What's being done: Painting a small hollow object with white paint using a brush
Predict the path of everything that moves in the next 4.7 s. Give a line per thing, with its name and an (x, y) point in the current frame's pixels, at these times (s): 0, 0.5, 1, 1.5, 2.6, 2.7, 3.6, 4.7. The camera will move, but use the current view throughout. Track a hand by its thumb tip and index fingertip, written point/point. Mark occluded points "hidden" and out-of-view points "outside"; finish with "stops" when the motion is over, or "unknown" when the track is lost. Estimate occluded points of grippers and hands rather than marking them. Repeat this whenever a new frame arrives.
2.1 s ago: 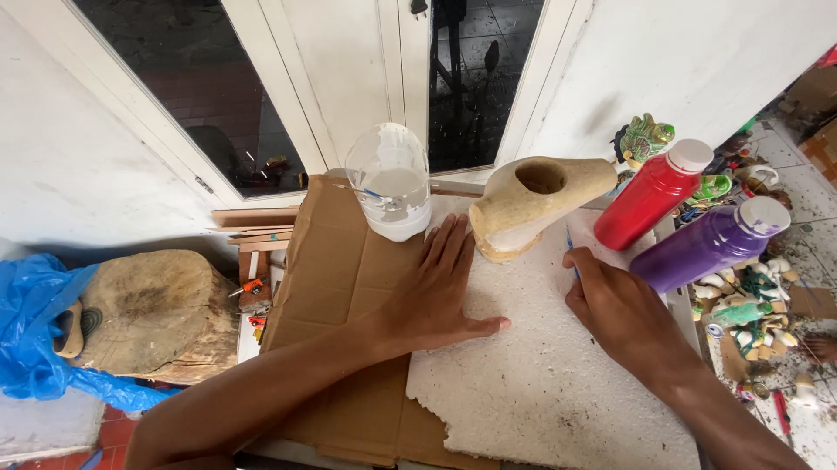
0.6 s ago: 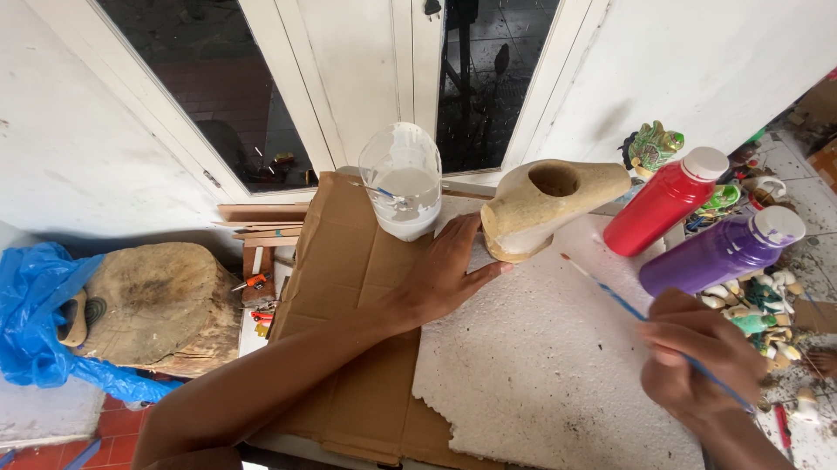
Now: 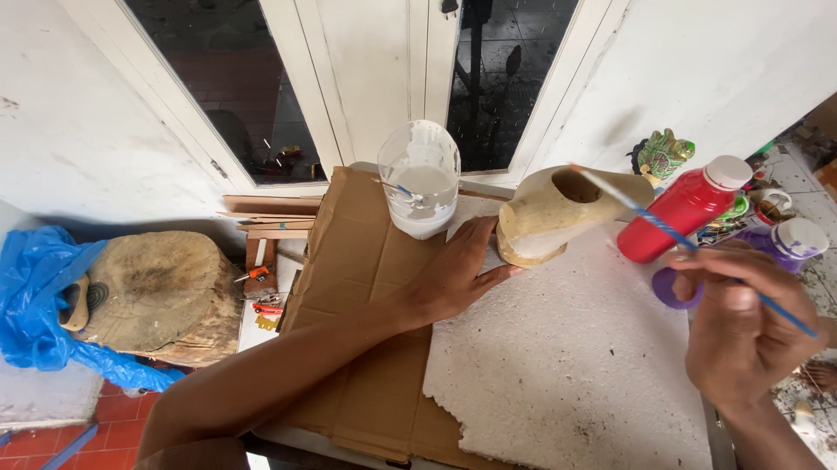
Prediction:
blue-handled paintbrush: (688, 245) (543, 150) (496, 144) (460, 157) (461, 152) (460, 151) (458, 148) (558, 86)
right hand: (730, 275)/(702, 261) (554, 153)/(525, 144) (489, 155)/(479, 147) (463, 154)/(465, 173) (462, 145)/(476, 166) (463, 144)/(482, 165) (463, 137)/(480, 158) (576, 64)/(544, 83)

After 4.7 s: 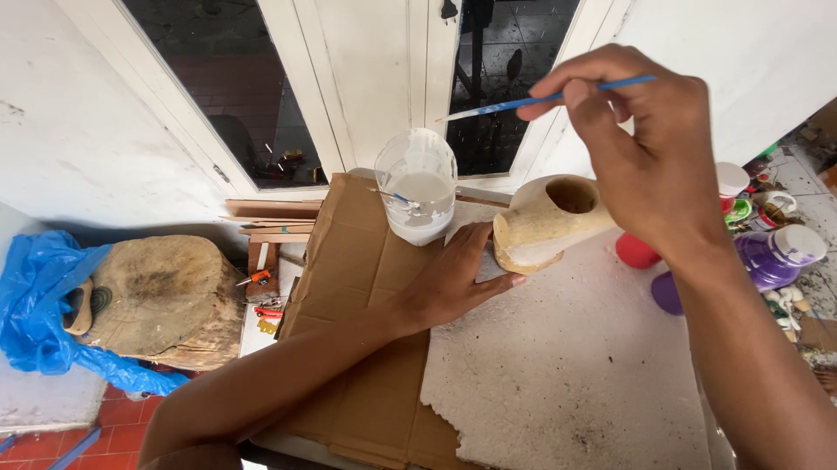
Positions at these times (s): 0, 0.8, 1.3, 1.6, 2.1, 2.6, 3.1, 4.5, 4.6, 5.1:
blue-handled paintbrush: (549, 98) (664, 251) (662, 263) (649, 280) (634, 291) (659, 287) (709, 205) (725, 255) (730, 259) (730, 260)
right hand: (567, 77)/(536, 95) (680, 258)/(673, 249) (669, 264)/(680, 258) (652, 280)/(655, 277) (629, 291)/(631, 286) (670, 282)/(652, 278) (680, 191)/(689, 199) (697, 238)/(703, 239) (704, 243)/(714, 245) (712, 248)/(721, 247)

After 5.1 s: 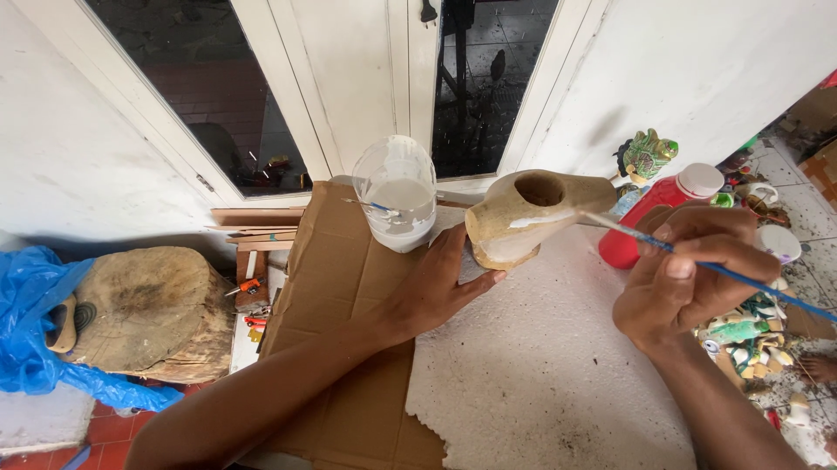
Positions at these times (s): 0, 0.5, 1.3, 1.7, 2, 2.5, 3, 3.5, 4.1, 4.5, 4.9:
blue-handled paintbrush: (704, 264) (709, 268) (699, 300) (672, 318) (665, 307) (654, 311) (670, 322) (709, 300) (663, 346) (648, 344) (688, 325)
hollow wooden carving: (530, 214) (534, 219) (542, 215) (539, 206) (539, 207) (534, 203) (535, 205) (543, 232) (538, 230) (534, 225) (534, 221)
left hand: (500, 274)/(487, 229) (512, 275)/(492, 224) (512, 254)/(496, 193) (512, 248)/(493, 192) (510, 250)/(491, 192) (510, 247)/(490, 192) (509, 248)/(490, 192) (497, 255)/(496, 191) (497, 250)/(489, 185) stops
right hand: (685, 253)/(694, 251) (679, 255)/(687, 251) (670, 282)/(679, 282) (630, 298)/(647, 295) (625, 281)/(633, 282) (612, 287)/(617, 285) (627, 300)/(649, 297) (717, 339)/(727, 311) (631, 330)/(650, 335) (617, 339)/(636, 336) (657, 320)/(672, 312)

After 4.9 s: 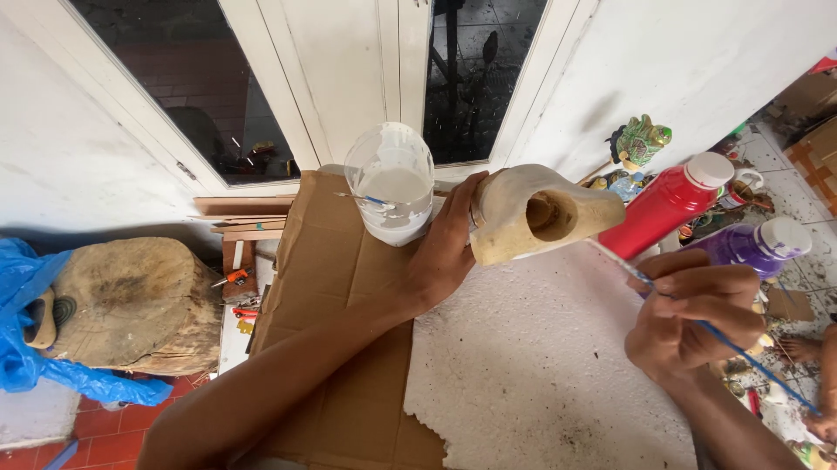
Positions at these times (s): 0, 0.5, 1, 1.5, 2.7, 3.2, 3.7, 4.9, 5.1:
blue-handled paintbrush: (700, 322) (692, 332) (693, 335) (665, 322) (684, 327) (674, 321) (428, 139) (411, 148) (409, 147)
hollow wooden carving: (539, 214) (539, 214) (539, 213) (538, 212) (536, 209) (540, 211) (515, 227) stops
left hand: (497, 237)/(486, 174) (493, 237)/(484, 175) (490, 238)/(484, 175) (492, 239)/(484, 174) (494, 236)/(484, 174) (492, 237)/(486, 173) (484, 234)/(487, 193) (478, 239)/(479, 183) (476, 238)/(478, 181)
right hand: (668, 318)/(682, 309) (657, 307)/(676, 317) (661, 317)/(682, 322) (626, 306)/(630, 311) (653, 306)/(652, 313) (647, 308)/(693, 326) (420, 156)/(415, 157) (409, 166)/(431, 166) (409, 162)/(435, 163)

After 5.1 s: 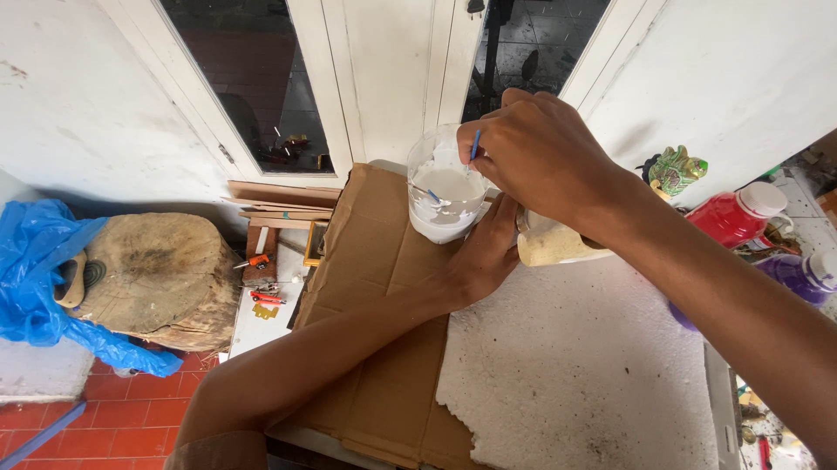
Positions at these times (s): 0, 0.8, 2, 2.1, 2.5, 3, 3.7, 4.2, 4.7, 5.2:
blue-handled paintbrush: (473, 149) (515, 110) (682, 324) (689, 319) (689, 279) (679, 302) (687, 305) (699, 292) (706, 285) (699, 276)
hollow wooden carving: (556, 240) (559, 231) (585, 226) stops
right hand: (472, 163)/(496, 167) (496, 126)/(496, 121) (656, 311)/(646, 302) (656, 302)/(660, 295) (655, 261)/(667, 264) (627, 282)/(632, 283) (632, 277)/(639, 278) (651, 261)/(650, 271) (662, 260)/(671, 268) (653, 254)/(665, 255)

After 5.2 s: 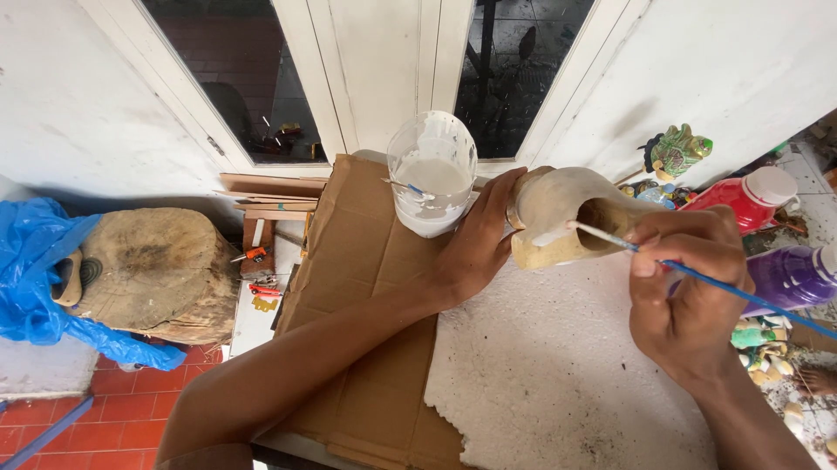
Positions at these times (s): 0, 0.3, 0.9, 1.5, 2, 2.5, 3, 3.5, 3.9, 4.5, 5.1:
blue-handled paintbrush: (696, 274) (676, 310) (677, 297) (704, 270) (705, 261) (711, 235) (678, 238) (703, 267) (704, 252) (708, 232) (706, 222)
right hand: (647, 249)/(659, 251) (609, 280)/(616, 280) (612, 266)/(619, 265) (654, 247)/(663, 248) (663, 241)/(674, 245) (676, 219)/(691, 223) (606, 234)/(614, 234) (646, 240)/(655, 248) (654, 238)/(664, 233) (655, 210)/(657, 212) (654, 204)/(661, 206)

